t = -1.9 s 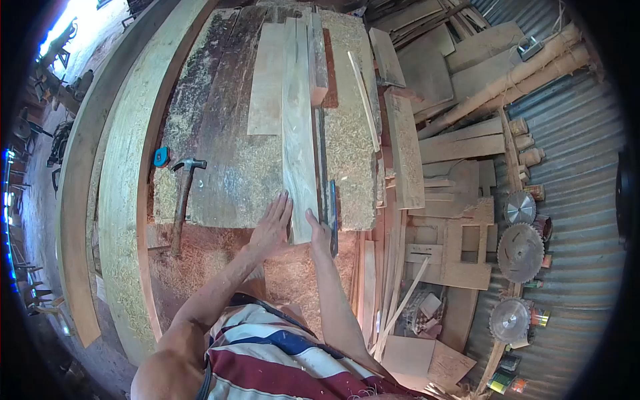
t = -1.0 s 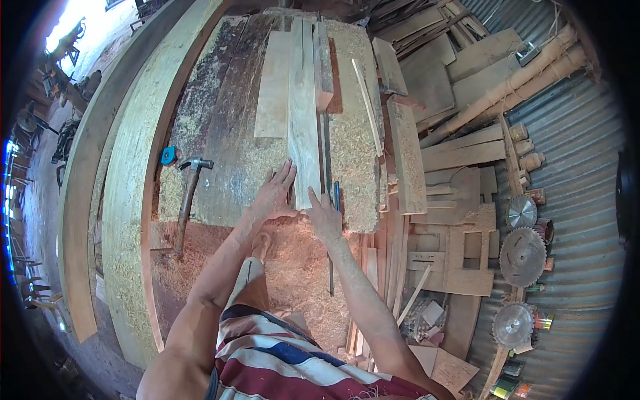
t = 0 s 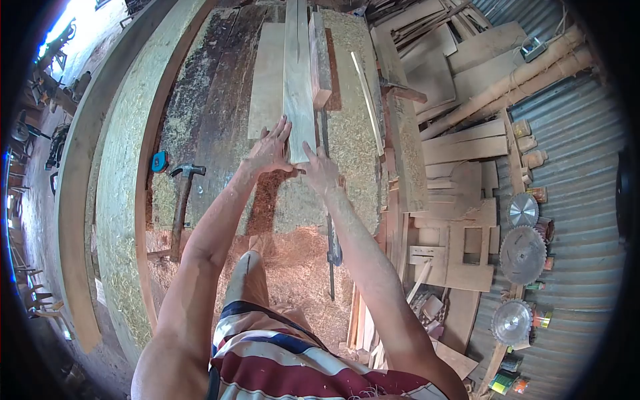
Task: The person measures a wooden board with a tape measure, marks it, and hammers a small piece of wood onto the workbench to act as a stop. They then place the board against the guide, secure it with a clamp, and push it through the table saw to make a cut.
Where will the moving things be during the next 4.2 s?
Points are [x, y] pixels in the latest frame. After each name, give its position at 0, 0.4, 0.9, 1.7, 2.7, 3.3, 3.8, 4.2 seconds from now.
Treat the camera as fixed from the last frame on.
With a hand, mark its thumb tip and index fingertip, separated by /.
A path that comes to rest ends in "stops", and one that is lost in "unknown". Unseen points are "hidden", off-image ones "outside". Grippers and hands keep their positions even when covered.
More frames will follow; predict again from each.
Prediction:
pale gray-green wooden board: [298, 70] [295, 57] [293, 44] [290, 10] [293, 9] outside stops
left hand: [289, 170]/[287, 121] [289, 154]/[287, 107] [287, 135]/[286, 90] [287, 99]/[287, 96] [283, 82]/[287, 76] [206, 159]/[204, 148] [114, 31]/[111, 28] [175, 52]/[165, 46]
right hand: [300, 167]/[307, 143] [302, 150]/[306, 129] [303, 129]/[304, 109] [301, 112]/[303, 92] [318, 293]/[326, 276] [329, 294]/[330, 287] [341, 292]/[348, 279] [329, 285]/[336, 274]

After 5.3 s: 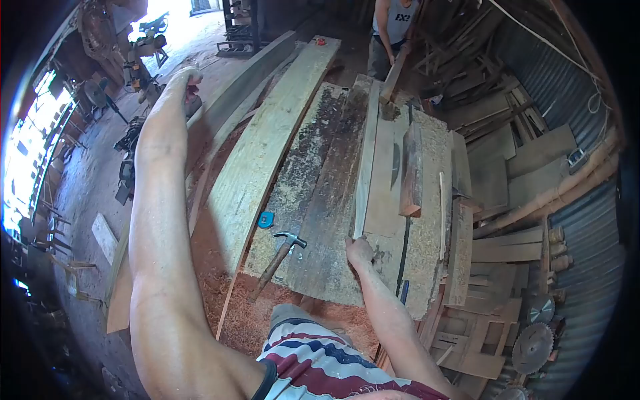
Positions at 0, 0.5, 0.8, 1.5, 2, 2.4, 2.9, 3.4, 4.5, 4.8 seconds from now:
pale gray-green wooden board: [367, 152] [379, 153] [396, 182] [415, 367] [422, 369] [431, 357] [436, 346] [437, 317] [423, 273] [421, 258]
left hand: [201, 79]/[197, 87] [200, 92]/[194, 98] [241, 98]/[232, 100] [368, 316]/[361, 301] [391, 309]/[386, 288] [391, 302]/[386, 283] [399, 295]/[392, 275] [394, 275]/[388, 254] [402, 238]/[387, 220] [403, 231]/[388, 215]
right hand: [348, 239]/[361, 241] [347, 238]/[367, 235] [354, 269]/[372, 266] [335, 395]/[355, 382] [353, 390]/[364, 382] [358, 386]/[367, 377] [356, 379]/[365, 371] [361, 366]/[370, 358] [365, 340]/[389, 329] [367, 333]/[387, 316]

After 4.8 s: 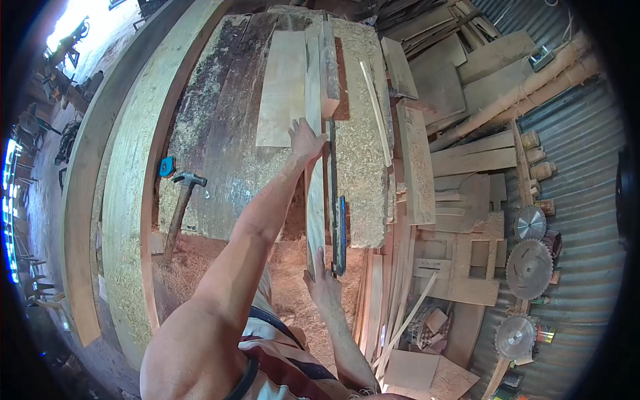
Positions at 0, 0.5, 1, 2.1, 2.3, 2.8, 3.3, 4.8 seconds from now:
pale gray-green wooden board: [315, 142] [314, 128] [307, 120] [310, 89] [311, 80] [308, 73] [306, 65] [303, 38]
left hand: [325, 136]/[303, 121] [326, 124]/[305, 114] [321, 164]/[306, 147] [319, 132]/[303, 119] [314, 164]/[308, 154] [310, 147]/[305, 134] [309, 130]/[306, 121] [309, 110]/[306, 113]
right hand: [306, 275]/[324, 249] [308, 259]/[325, 231] [307, 243]/[324, 214] [306, 199]/[323, 171] [310, 195]/[322, 165] [314, 176]/[321, 146] [316, 160]/[321, 132] [313, 128]/[317, 107]

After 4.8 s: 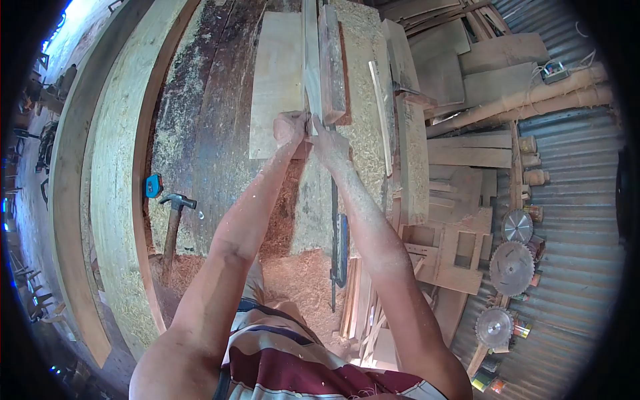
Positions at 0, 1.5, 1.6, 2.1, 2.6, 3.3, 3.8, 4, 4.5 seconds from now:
pale gray-green wooden board: [312, 48] [307, 99] [307, 99] hidden hidden hidden hidden hidden hidden
orange-brown wooden batten: hidden hidden hidden [183, 399] [170, 392] outside outside outside outside
left hand: [308, 116]/[303, 117] [249, 358]/[251, 358] [251, 360]/[253, 360] [267, 396]/[269, 395] [210, 386]/[211, 394] [202, 389]/[206, 381] [225, 380]/[235, 370] [264, 368]/[275, 362] [293, 334]/[300, 324]
right hand: [313, 140]/[318, 116] [307, 355]/[298, 342] [298, 356]/[287, 346] [250, 387]/[242, 380] [272, 363]/[276, 363] [205, 398]/[199, 386] outside outside/[382, 394] outside/[350, 389]

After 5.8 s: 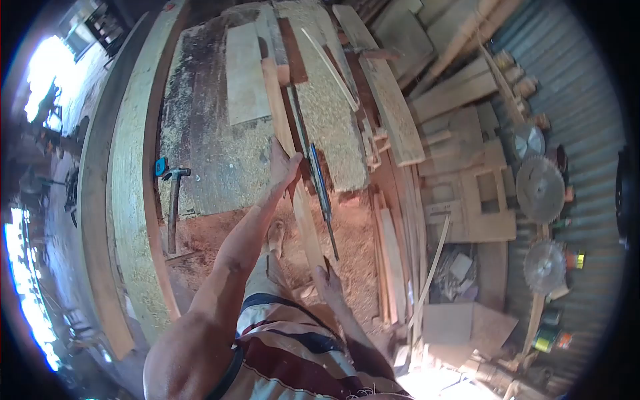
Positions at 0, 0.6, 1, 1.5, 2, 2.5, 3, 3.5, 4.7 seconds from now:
orange-brown wooden batten: [293, 168] [285, 150] [283, 138] [277, 124] [273, 112] [268, 102] [259, 90] [260, 78] [257, 58]
left hand: [299, 154]/[283, 136] [295, 140]/[275, 122] [291, 127]/[269, 110] [289, 111]/[265, 96] [287, 102]/[263, 90] [284, 91]/[262, 81] [277, 108]/[264, 100] [275, 92]/[262, 85] [271, 96]/[265, 88]
right hand: [318, 267]/[323, 257] [314, 251]/[318, 243] [308, 236]/[316, 228] [303, 216]/[310, 209] [296, 228]/[305, 198] [290, 211]/[300, 178] [284, 190]/[294, 157] [280, 170]/[289, 138] [272, 125]/[279, 98]

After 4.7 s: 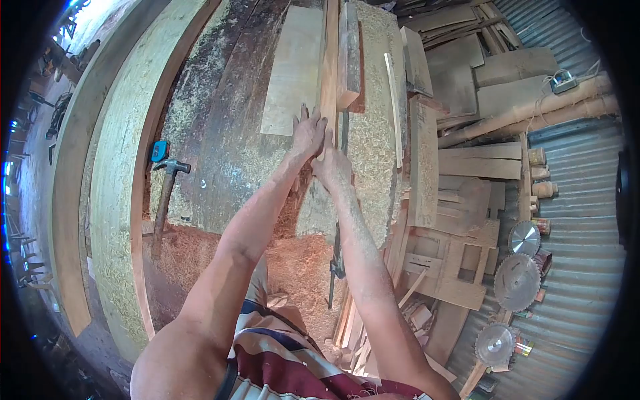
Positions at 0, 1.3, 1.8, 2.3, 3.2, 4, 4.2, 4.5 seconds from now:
orange-brown wooden batten: [329, 70] [335, 48] [336, 36] [335, 27] [330, 21] hidden hidden hidden
left hand: [325, 121]/[319, 106] [321, 109]/[318, 106] [322, 99]/[322, 96] [323, 85]/[323, 87] [323, 90]/[321, 96] [228, 375]/[229, 375] outside [238, 399]/outside
right hand: [316, 160]/[333, 130] [322, 121]/[335, 96] [321, 116]/[335, 92] [321, 107]/[333, 87] [304, 173]/[316, 156] [278, 337]/[276, 327] [261, 356]/[257, 343] [217, 373]/[216, 362]

